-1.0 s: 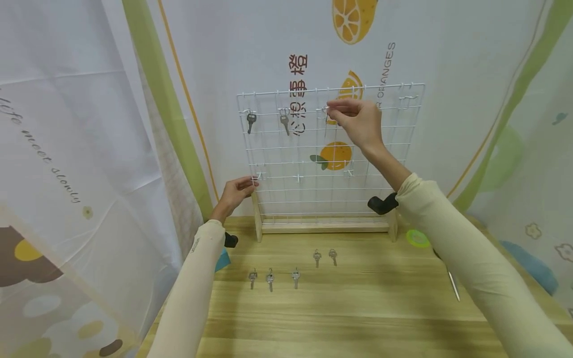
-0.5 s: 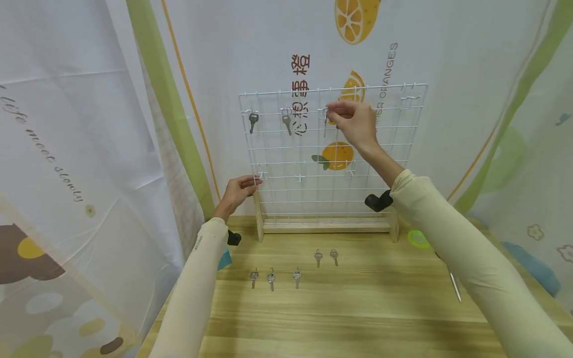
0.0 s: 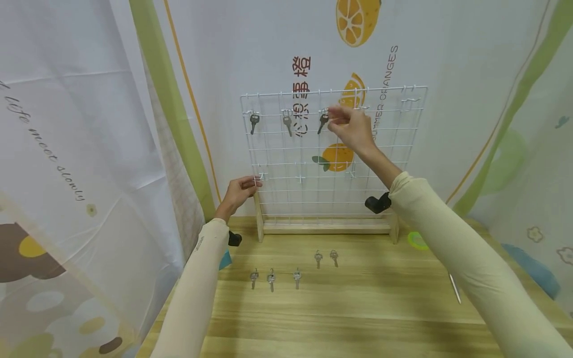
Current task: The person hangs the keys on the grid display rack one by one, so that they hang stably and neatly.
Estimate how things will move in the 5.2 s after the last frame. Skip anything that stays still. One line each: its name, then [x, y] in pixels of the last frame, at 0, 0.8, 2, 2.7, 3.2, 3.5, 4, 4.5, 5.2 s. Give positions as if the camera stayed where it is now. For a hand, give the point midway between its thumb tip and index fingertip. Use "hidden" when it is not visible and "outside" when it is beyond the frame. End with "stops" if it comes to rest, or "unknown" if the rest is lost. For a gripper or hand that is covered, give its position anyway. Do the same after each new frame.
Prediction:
silver key with ring: [318, 260] [318, 260] [318, 260] [318, 260] [318, 258] [318, 258] [318, 259] [320, 257] [334, 229]
right hand: [329, 116] [329, 167] [324, 235] [321, 245] [319, 251] [319, 253] [319, 253] [321, 250] [335, 224]

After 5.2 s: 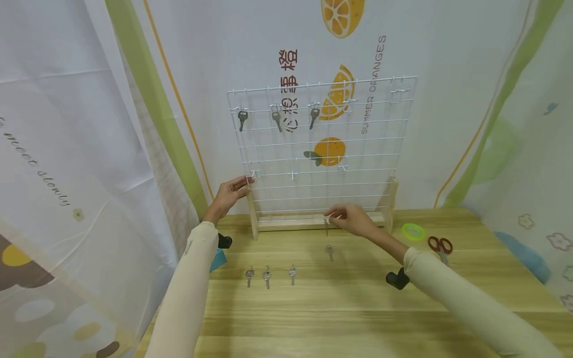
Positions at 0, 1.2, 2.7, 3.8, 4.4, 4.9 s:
silver key with ring: [327, 225] [341, 170] [352, 115] stops
right hand: [328, 219] [344, 157] [358, 100] [356, 116] [353, 147] [349, 172]

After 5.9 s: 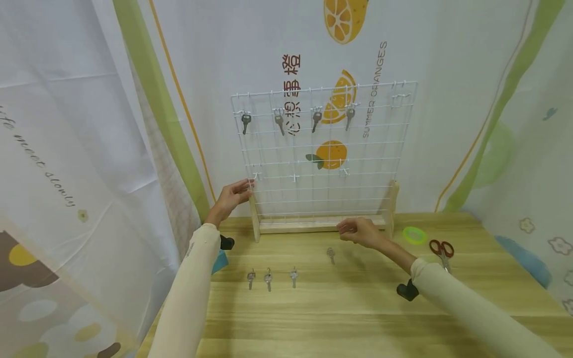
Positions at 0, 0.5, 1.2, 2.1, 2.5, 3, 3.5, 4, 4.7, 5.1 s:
gray metal key with ring: [331, 255] [331, 255] [330, 255] [331, 260] [332, 260] [333, 252] [340, 237] [357, 212] [380, 174] [388, 152]
right hand: [340, 234] [335, 241] [330, 250] [330, 253] [332, 255] [334, 246] [342, 230] [360, 206] [387, 166] [396, 141]

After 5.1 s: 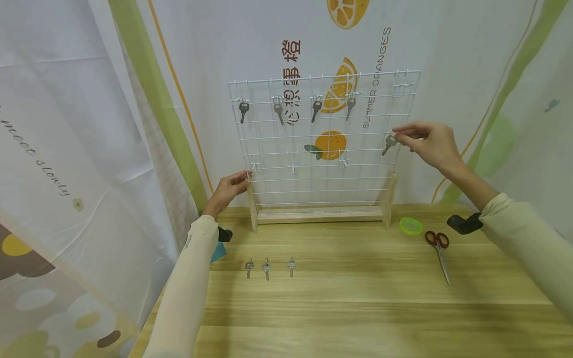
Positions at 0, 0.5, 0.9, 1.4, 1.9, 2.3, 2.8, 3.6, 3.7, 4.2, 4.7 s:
gray metal key with ring: [389, 144] [401, 113] [404, 101] [408, 96] [401, 100] stops
right hand: [398, 133] [411, 100] [414, 85] [418, 80] [409, 85] [406, 91] [400, 111] [370, 152] [366, 156] [351, 173] [331, 189]

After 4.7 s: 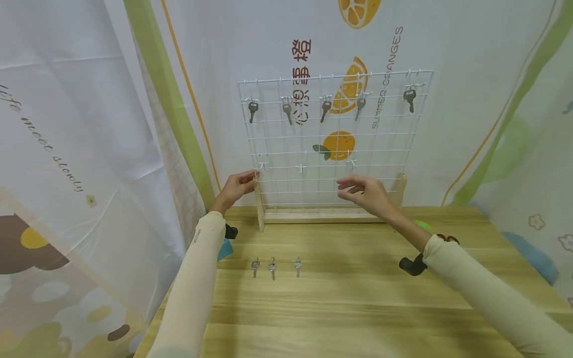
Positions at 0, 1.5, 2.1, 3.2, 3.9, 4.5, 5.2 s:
shiny silver key with ring: [255, 267] [255, 267] [255, 267] [255, 267] [259, 265] [263, 248] [266, 216]
right hand: [339, 189] [279, 233] [266, 245] [255, 261] [258, 256] [262, 241] [265, 207]

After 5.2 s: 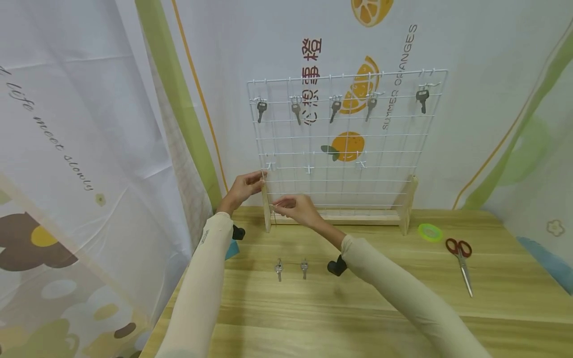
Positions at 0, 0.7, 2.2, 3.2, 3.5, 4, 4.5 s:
shiny silver key with ring: [273, 217] [266, 185] [269, 179] [270, 175] stops
right hand: [272, 208] [267, 175] [270, 170] [274, 195] [275, 213] [280, 236] [280, 253]

